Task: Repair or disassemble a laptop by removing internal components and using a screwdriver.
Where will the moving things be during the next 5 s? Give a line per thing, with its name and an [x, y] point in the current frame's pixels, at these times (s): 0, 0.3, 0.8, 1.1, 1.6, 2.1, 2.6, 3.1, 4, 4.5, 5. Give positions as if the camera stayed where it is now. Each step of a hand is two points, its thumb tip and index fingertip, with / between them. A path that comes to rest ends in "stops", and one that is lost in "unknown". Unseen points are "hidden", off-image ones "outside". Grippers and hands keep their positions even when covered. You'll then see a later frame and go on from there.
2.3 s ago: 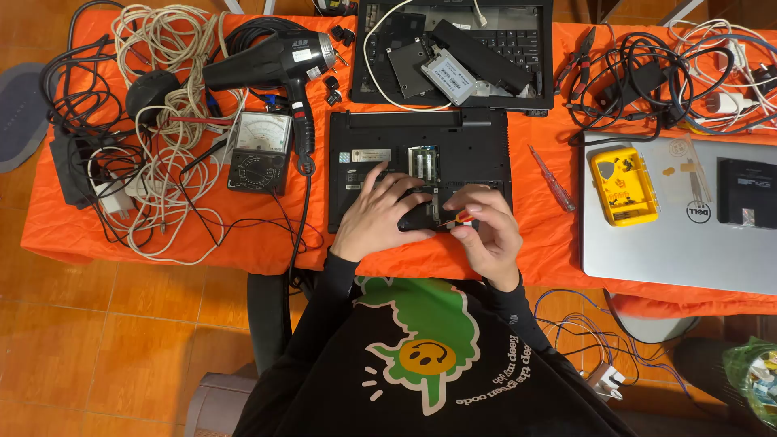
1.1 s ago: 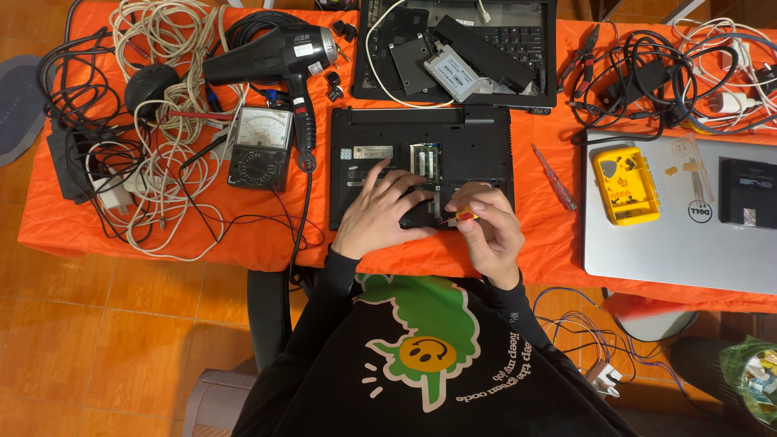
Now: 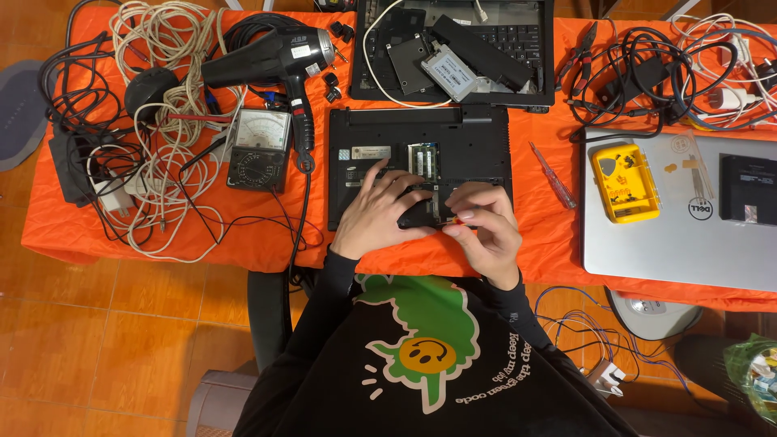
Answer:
red and yellow screwdriver: [455, 221] [458, 220] [462, 215] [456, 219] [458, 219] [461, 218] [459, 212] [459, 212] [477, 214] [483, 218] [484, 221]
left hand: [434, 236]/[426, 194] [434, 236]/[427, 194] [432, 236]/[427, 194] [434, 236]/[427, 194] [433, 237]/[428, 195] [433, 239]/[427, 196] [434, 238]/[427, 196] [434, 241]/[429, 192] [434, 257]/[427, 195] stops
right hand: [443, 231]/[458, 213] [450, 229]/[461, 209] [462, 224]/[465, 204] [448, 227]/[461, 213] [455, 227]/[461, 206] [460, 224]/[465, 203] [459, 219]/[462, 197] [453, 221]/[458, 196] [480, 216]/[493, 193] [489, 219]/[507, 197] [489, 221]/[510, 200]

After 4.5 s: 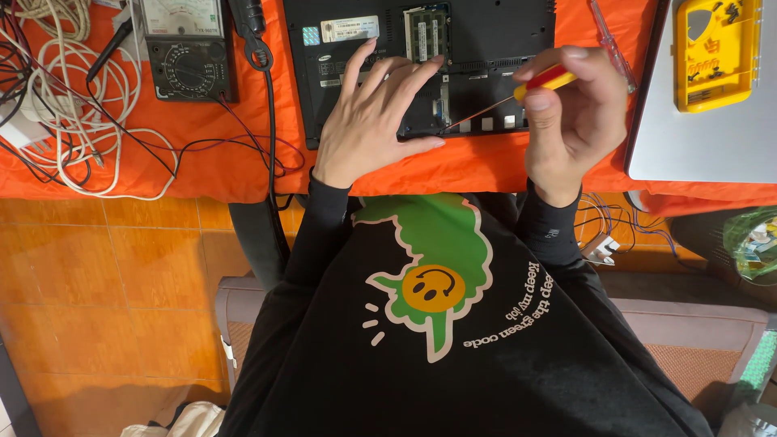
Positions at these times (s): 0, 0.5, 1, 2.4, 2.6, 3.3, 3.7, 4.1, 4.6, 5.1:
red and yellow screwdriver: [523, 91] [524, 96] [520, 103] outside outside outside outside outside outside outside
left hand: [443, 143]/[435, 54] [441, 145]/[433, 60] [440, 147]/[432, 65] [449, 145]/[446, 72] [448, 145]/[446, 71] [452, 144]/[449, 66] [454, 143]/[448, 64] [452, 157]/[451, 74] [451, 155]/[449, 76] [453, 153]/[448, 62]
right hand: [532, 92]/[569, 54] [532, 96]/[571, 60] [529, 102]/[562, 74] outside outside outside outside outside outside outside

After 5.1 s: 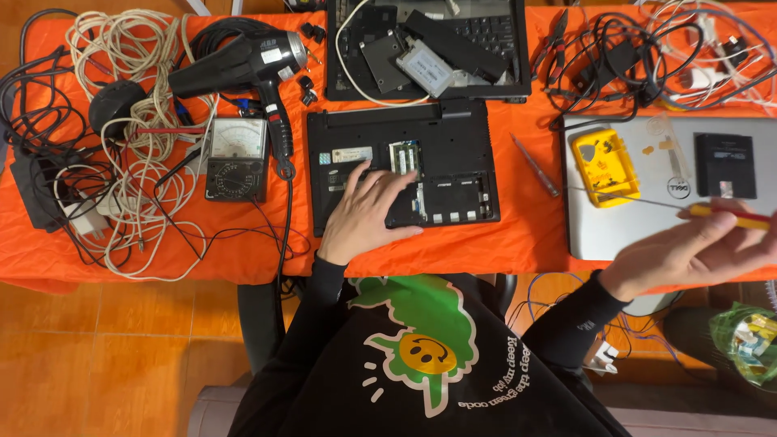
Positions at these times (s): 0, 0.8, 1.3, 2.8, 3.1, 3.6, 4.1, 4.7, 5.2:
red and yellow screwdriver: [692, 210] [531, 187] [485, 193] [391, 179] [402, 172] [396, 188] [390, 151] [388, 155] [403, 147]
left hand: [421, 234]/[412, 171] [425, 238]/[376, 175] [414, 246]/[368, 197] [410, 232]/[365, 188] [406, 232]/[363, 186] [407, 231]/[363, 186] [404, 230]/[363, 186] [403, 238]/[367, 185] [409, 252]/[370, 223]
right hand: [733, 215]/[764, 211] [545, 186]/[590, 167] [497, 201]/[533, 175] [400, 173]/[383, 162] [386, 179]/[384, 158] [392, 183]/[381, 170] [382, 168]/[368, 144] [381, 169]/[359, 144] [399, 164]/[377, 139]

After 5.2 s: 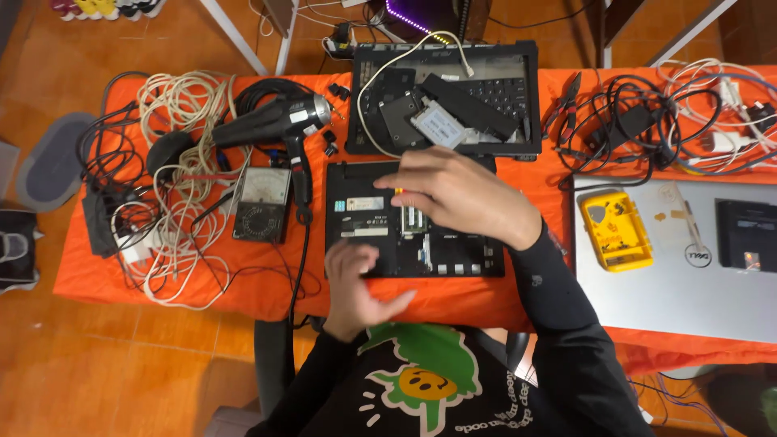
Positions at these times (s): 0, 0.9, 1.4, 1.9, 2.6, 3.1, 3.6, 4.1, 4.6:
red and yellow screwdriver: [399, 192] [411, 187] [445, 195] [419, 200] [383, 182] [382, 210] [388, 219] [404, 232] [408, 212]
left hand: [409, 288]/[372, 258] [398, 147]/[385, 124] [398, 142]/[390, 139] [394, 134]/[384, 136] [378, 139]/[380, 139] [381, 140]/[375, 144] [389, 140]/[381, 145] [396, 140]/[388, 141] [385, 135]/[379, 139]
right hand: [394, 206]/[377, 184] [418, 199]/[401, 179] [446, 207]/[430, 200] [421, 217]/[405, 211] [385, 194]/[374, 186] [386, 219]/[373, 208] [396, 235]/[378, 221] [409, 244]/[391, 232] [408, 221]/[404, 206]

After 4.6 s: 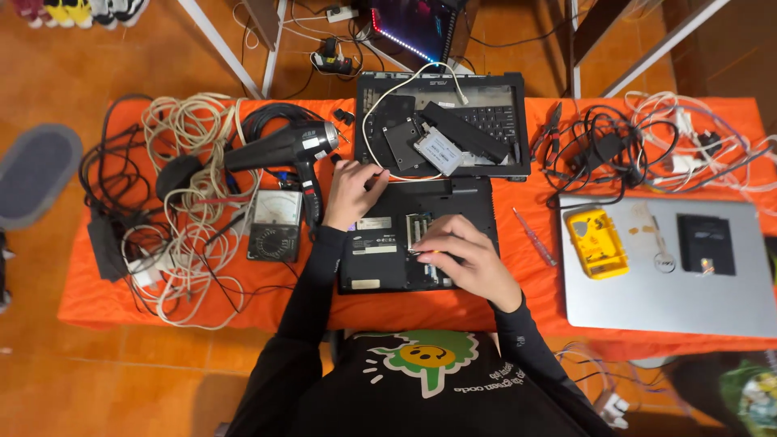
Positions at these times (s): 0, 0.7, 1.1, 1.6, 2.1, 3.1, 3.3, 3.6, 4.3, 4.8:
red and yellow screwdriver: [420, 254] [419, 249] [423, 241] [404, 250] [401, 256] [411, 238] [407, 243] [410, 238] stops
left hand: [388, 176]/[382, 179] [387, 176]/[382, 178] [386, 177]/[381, 181] [386, 175]/[382, 179] [389, 173]/[384, 178] [385, 158]/[375, 166] [386, 157]/[376, 167] [386, 160]/[376, 168] [390, 172]/[379, 178] [396, 182]/[386, 184]
right hand: [421, 262]/[416, 248] [418, 256]/[419, 242] [421, 246]/[417, 233] [409, 253]/[400, 241] [399, 277]/[385, 259] [407, 256]/[391, 238] [406, 257]/[390, 242] [409, 247]/[392, 235] [416, 244]/[399, 231] [414, 252]/[391, 230]

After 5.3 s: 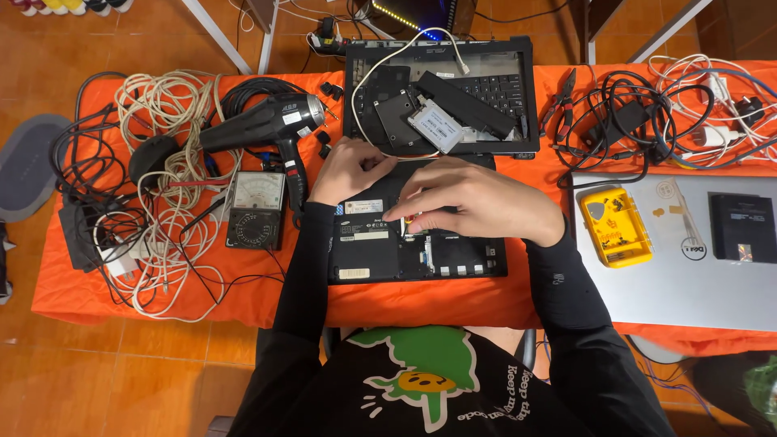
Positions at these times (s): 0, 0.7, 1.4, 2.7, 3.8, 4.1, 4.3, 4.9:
red and yellow screwdriver: [408, 222] [408, 217] [411, 210] [417, 239] [445, 244] [452, 244] [466, 244] [729, 265]
left hand: [393, 161]/[381, 165] [403, 180]/[385, 174] [410, 202]/[383, 197] [405, 218]/[394, 205] [413, 219]/[398, 203] [411, 220]/[396, 204] [413, 221]/[398, 205] [404, 213]/[395, 201]
right hand: [412, 234]/[386, 218] [414, 232]/[390, 209] [407, 231]/[386, 206] [414, 251]/[411, 226] [455, 242]/[464, 224] [462, 242]/[477, 221] [479, 244]/[499, 223] [774, 294]/outside

